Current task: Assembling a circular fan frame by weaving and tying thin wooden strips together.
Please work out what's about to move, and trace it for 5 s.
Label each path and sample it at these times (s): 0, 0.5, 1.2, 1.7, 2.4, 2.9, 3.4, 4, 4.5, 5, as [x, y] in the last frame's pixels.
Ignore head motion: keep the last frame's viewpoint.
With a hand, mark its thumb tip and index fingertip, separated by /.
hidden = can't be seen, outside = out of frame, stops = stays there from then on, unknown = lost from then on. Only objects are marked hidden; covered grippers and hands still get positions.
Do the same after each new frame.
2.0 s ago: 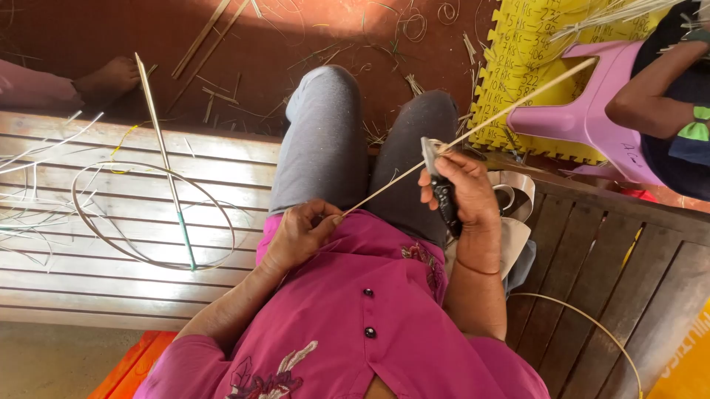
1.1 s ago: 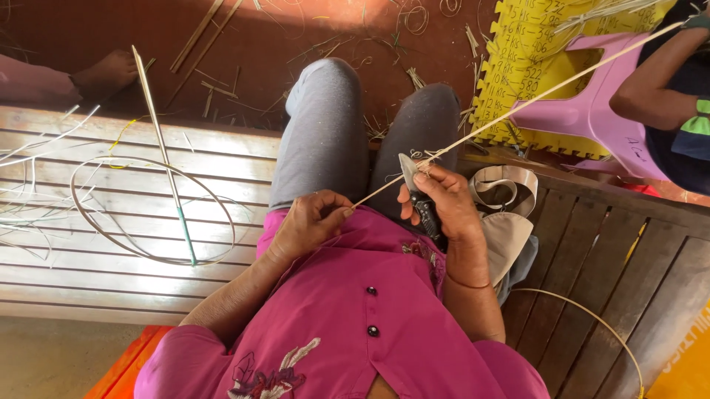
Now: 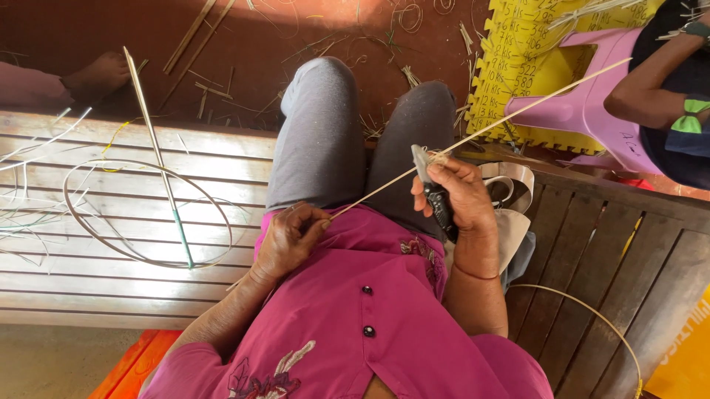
thin pale wooden strip: [430, 161] [439, 143] [417, 165] [403, 168] [383, 191] [341, 214] [337, 176] [367, 182] [324, 203] [306, 174]
black-handled knife: [434, 193] [424, 187] [413, 199] [423, 187] [423, 198] [465, 180] [414, 190] [397, 196] [440, 181] [498, 164]
left hand: [329, 221]/[328, 221] [357, 202]/[358, 202] [350, 215]/[352, 219] [356, 202]/[357, 207] [346, 219]/[348, 221] [318, 229]/[320, 229] [325, 194]/[324, 189] [340, 205]/[341, 202] [312, 213]/[311, 211] [296, 192]/[300, 191]
right hand: [430, 168]/[421, 165] [422, 163]/[413, 163] [406, 179]/[395, 173] [418, 165]/[410, 161] [416, 179]/[406, 172] [462, 154]/[452, 145] [412, 172]/[398, 159] [388, 174]/[375, 163] [435, 159]/[426, 147] [513, 134]/[488, 147]

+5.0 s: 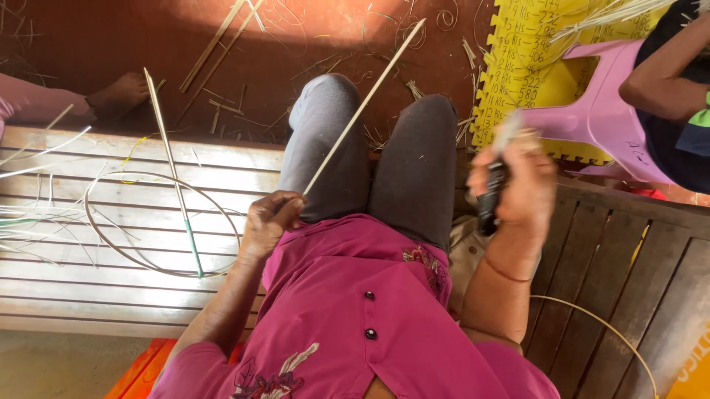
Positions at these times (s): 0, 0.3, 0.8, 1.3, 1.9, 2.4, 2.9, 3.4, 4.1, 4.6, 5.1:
thin pale wooden strip: [311, 184] [366, 178] [377, 183] [364, 204] [329, 227] [307, 208] [461, 113] [478, 84] [457, 109] [403, 155] [380, 140]
black-handled knife: [497, 173] [376, 221] [386, 214] [408, 202] [450, 186] [507, 156] [419, 176] [375, 201] [413, 181] [458, 155] [541, 144]
left hand: [302, 201]/[306, 201] [345, 202]/[350, 191] [347, 212]/[351, 204] [340, 224]/[343, 216] [314, 238]/[318, 229] [298, 219]/[299, 211] [322, 210]/[327, 204] [340, 197]/[342, 193] [324, 218]/[325, 216] [286, 231]/[287, 228] [206, 217]/[209, 213]
right hand: [511, 144]/[486, 156] [367, 206]/[347, 180] [377, 198]/[358, 183] [401, 187]/[386, 174] [443, 168]/[433, 153] [520, 130]/[512, 122] [415, 155]/[408, 157] [364, 186]/[353, 184] [406, 160]/[395, 153] [453, 130]/[446, 133] [552, 111]/[531, 121]

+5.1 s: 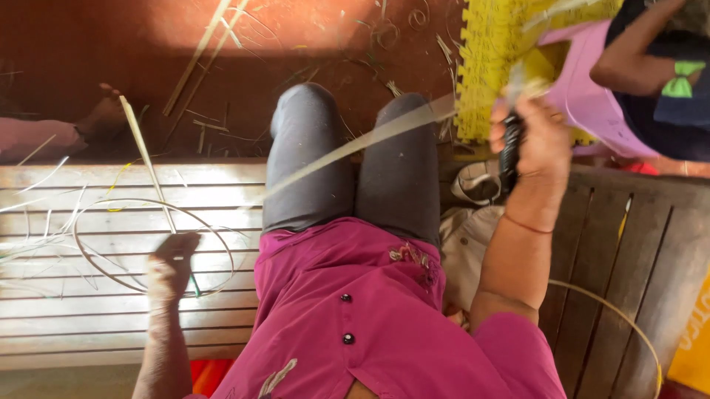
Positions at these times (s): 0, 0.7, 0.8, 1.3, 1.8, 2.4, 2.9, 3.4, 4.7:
thin pale wooden strip: [361, 143] [260, 57] [284, 41] [287, 48] [364, 16] [459, 205] [466, 243] [444, 255] [373, 194]
left hand: [196, 237]/[198, 232] [262, 130]/[258, 122] [273, 130]/[271, 122] [250, 166]/[250, 160] [264, 171]/[264, 166] [306, 158]/[311, 161] [381, 196]/[383, 194] [325, 152]/[327, 139] [282, 168]/[289, 166]
right hand: [519, 98]/[500, 110] [449, 279]/[443, 283] [437, 284]/[434, 291] [446, 268]/[441, 252] [424, 252]/[430, 244] [434, 256]/[431, 246] [408, 218]/[409, 204] [364, 169]/[359, 172] [366, 189]/[365, 207]

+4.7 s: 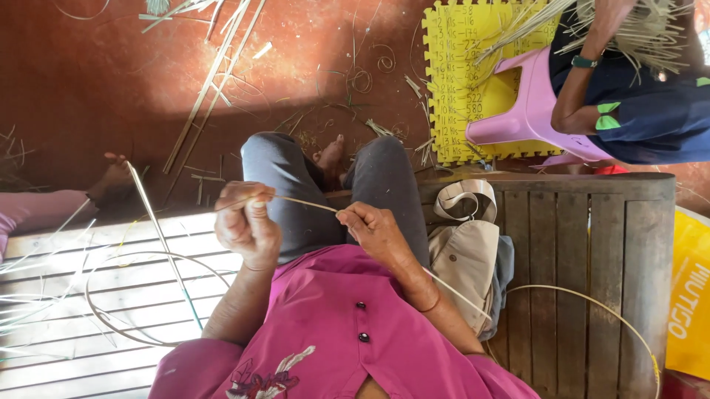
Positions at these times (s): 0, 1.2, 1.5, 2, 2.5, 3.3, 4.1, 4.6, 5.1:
thin pale wooden strip: [344, 213] [240, 186] [276, 188] [340, 195] [339, 218] [362, 250] [312, 252] [322, 247] [328, 247]
left hand: [257, 196]/[264, 195] [106, 164]/[119, 175] [131, 163]/[143, 169] [206, 164]/[209, 153] [215, 168]/[218, 156] [250, 190]/[257, 187] [312, 211]/[313, 206] [328, 206]/[325, 205] [303, 216]/[306, 219]
right hand: [341, 211]/[342, 227] [426, 228]/[431, 241] [447, 224]/[445, 219] [488, 210]/[481, 215] [485, 225]/[481, 228] [484, 212]/[477, 208] [355, 213]/[355, 201] [342, 206]/[333, 204] [354, 202]/[348, 196]

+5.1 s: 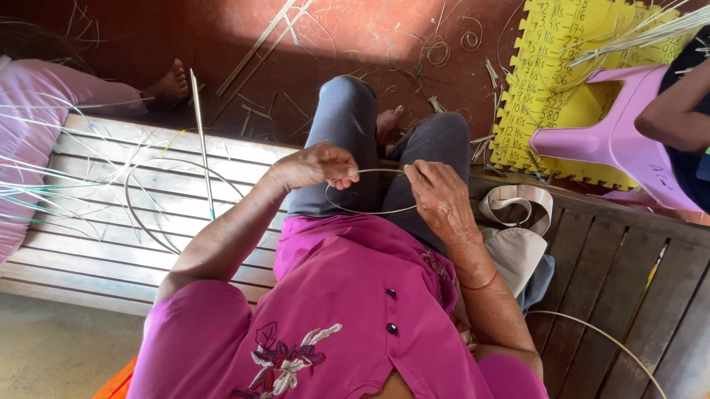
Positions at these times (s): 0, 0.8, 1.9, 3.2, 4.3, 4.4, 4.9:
thin pale wooden strip: [372, 213] [365, 210] [375, 213] [452, 95] [456, 58] [445, 47] [377, 48]
left hand: [355, 174]/[357, 179] [377, 172]/[379, 175] [373, 158]/[378, 156] [345, 130]/[345, 123] [358, 82]/[357, 83] [360, 88]/[360, 95] [356, 103]/[356, 98]
right hand: [412, 175]/[408, 168] [393, 177]/[384, 167] [378, 158]/[373, 153] [477, 147]/[472, 133] [392, 342]/[397, 338] [404, 332]/[411, 328] [474, 255]/[484, 246]

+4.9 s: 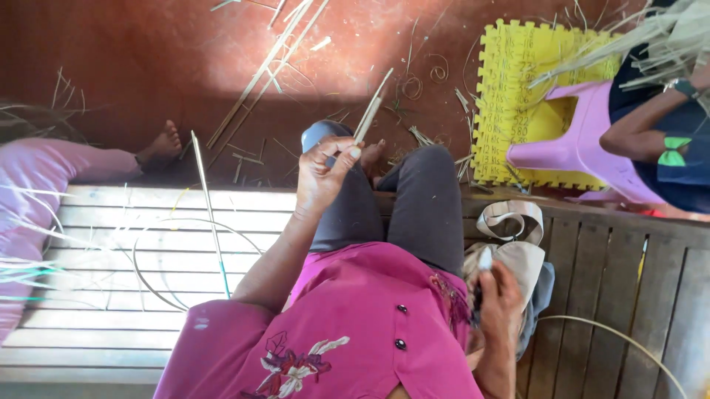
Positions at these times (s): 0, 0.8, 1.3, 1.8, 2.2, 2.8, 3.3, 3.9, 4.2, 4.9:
thin pale wooden strip: [374, 102] [411, 107] [406, 156] [397, 111] [371, 120] [388, 101] [401, 196] [418, 195] [413, 182] [417, 212]
black-handled knife: [483, 275] [412, 176] [415, 177] [422, 178] [426, 205] [473, 249] [453, 216] [496, 205] [499, 199] [480, 194]
left hand: [360, 149]/[360, 145] [400, 191]/[398, 187] [408, 194]/[408, 188] [416, 190]/[416, 186] [412, 185]/[416, 180] [183, 127]/[177, 125] [269, 149]/[270, 143] [244, 160]/[244, 154] [230, 170]/[224, 168] [264, 212]/[245, 198]
right hand: [479, 270]/[486, 259] [408, 181]/[408, 175] [412, 183]/[413, 177] [421, 184]/[418, 181] [423, 194]/[418, 206] [464, 224]/[467, 221] [457, 199]/[446, 186] [507, 184]/[497, 176] [509, 181]/[498, 176] [478, 188]/[473, 184]

